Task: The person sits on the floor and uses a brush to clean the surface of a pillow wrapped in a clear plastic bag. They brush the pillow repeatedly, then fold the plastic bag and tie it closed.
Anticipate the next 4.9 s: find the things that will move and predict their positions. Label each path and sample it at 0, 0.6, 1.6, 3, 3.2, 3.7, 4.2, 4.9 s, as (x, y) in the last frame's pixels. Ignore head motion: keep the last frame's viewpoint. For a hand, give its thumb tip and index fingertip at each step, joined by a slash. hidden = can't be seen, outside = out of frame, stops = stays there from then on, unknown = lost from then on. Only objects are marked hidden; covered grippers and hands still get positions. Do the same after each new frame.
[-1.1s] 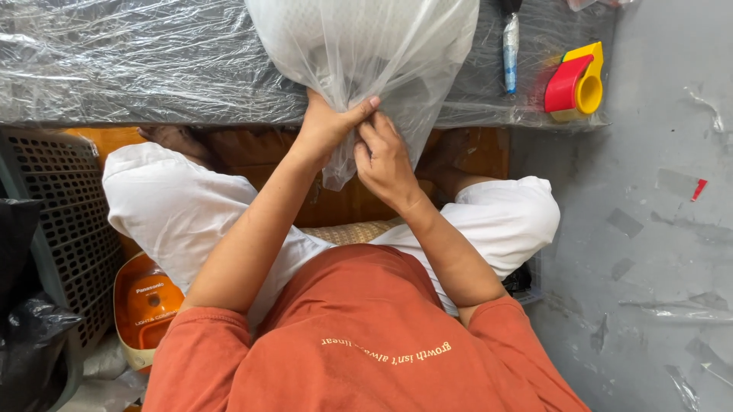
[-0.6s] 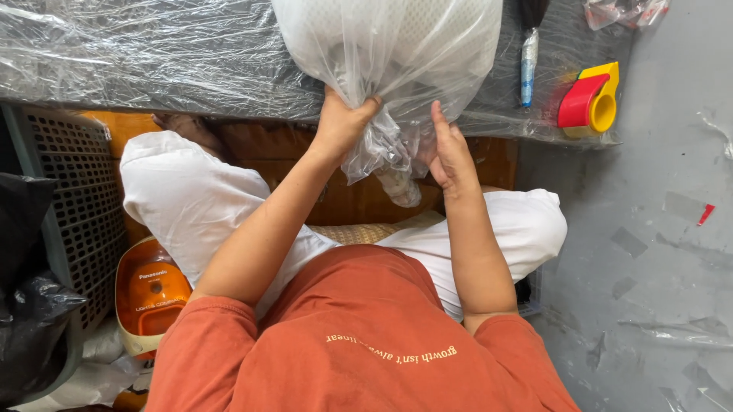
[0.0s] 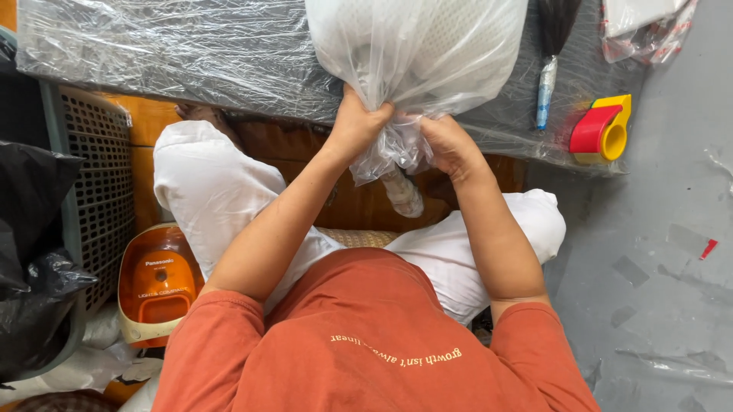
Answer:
white pillow in clear plastic bag: (415, 48) (422, 34) (419, 46) (428, 22) (392, 35) (387, 17) (419, 2) (418, 27)
left hand: (393, 105)/(364, 82) (390, 105)/(358, 86) (380, 111)/(356, 114) (168, 175)/(154, 159) (125, 225)/(116, 240) (209, 321)/(183, 325) (199, 316)/(174, 327) (197, 307)/(170, 328)
right hand: (395, 110)/(397, 102) (410, 88)/(384, 93) (358, 86)/(350, 98) (358, 99)/(372, 101) (357, 97)/(373, 99) (360, 92)/(375, 97) (351, 100)/(360, 104) (343, 118)/(353, 125)

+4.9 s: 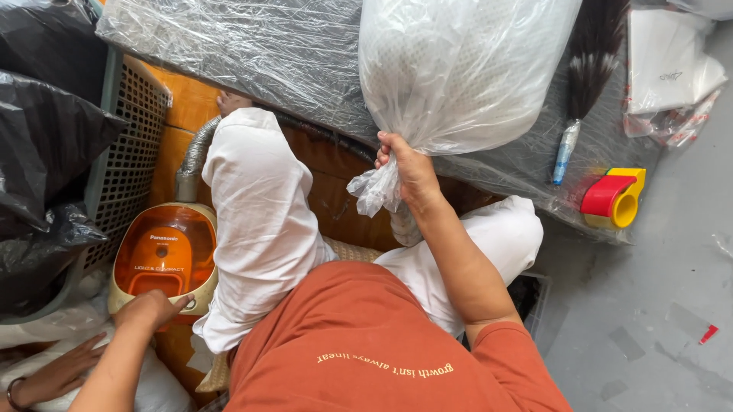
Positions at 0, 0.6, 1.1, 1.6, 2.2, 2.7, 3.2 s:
white pillow in clear plastic bag: (464, 69) (457, 76) (466, 50) (458, 69) (453, 75) (453, 71) (452, 69)
left hand: (194, 291)/(161, 307) (370, 97)/(348, 77) (474, 88)/(467, 17) (470, 91)/(463, 28) (529, 95)/(532, 26) (515, 94)/(517, 30) (523, 13)/outside
right hand: (379, 135)/(388, 143) (369, 159)/(379, 170) (371, 161)/(382, 176) (371, 165)/(378, 176) (379, 170)/(383, 185) stops

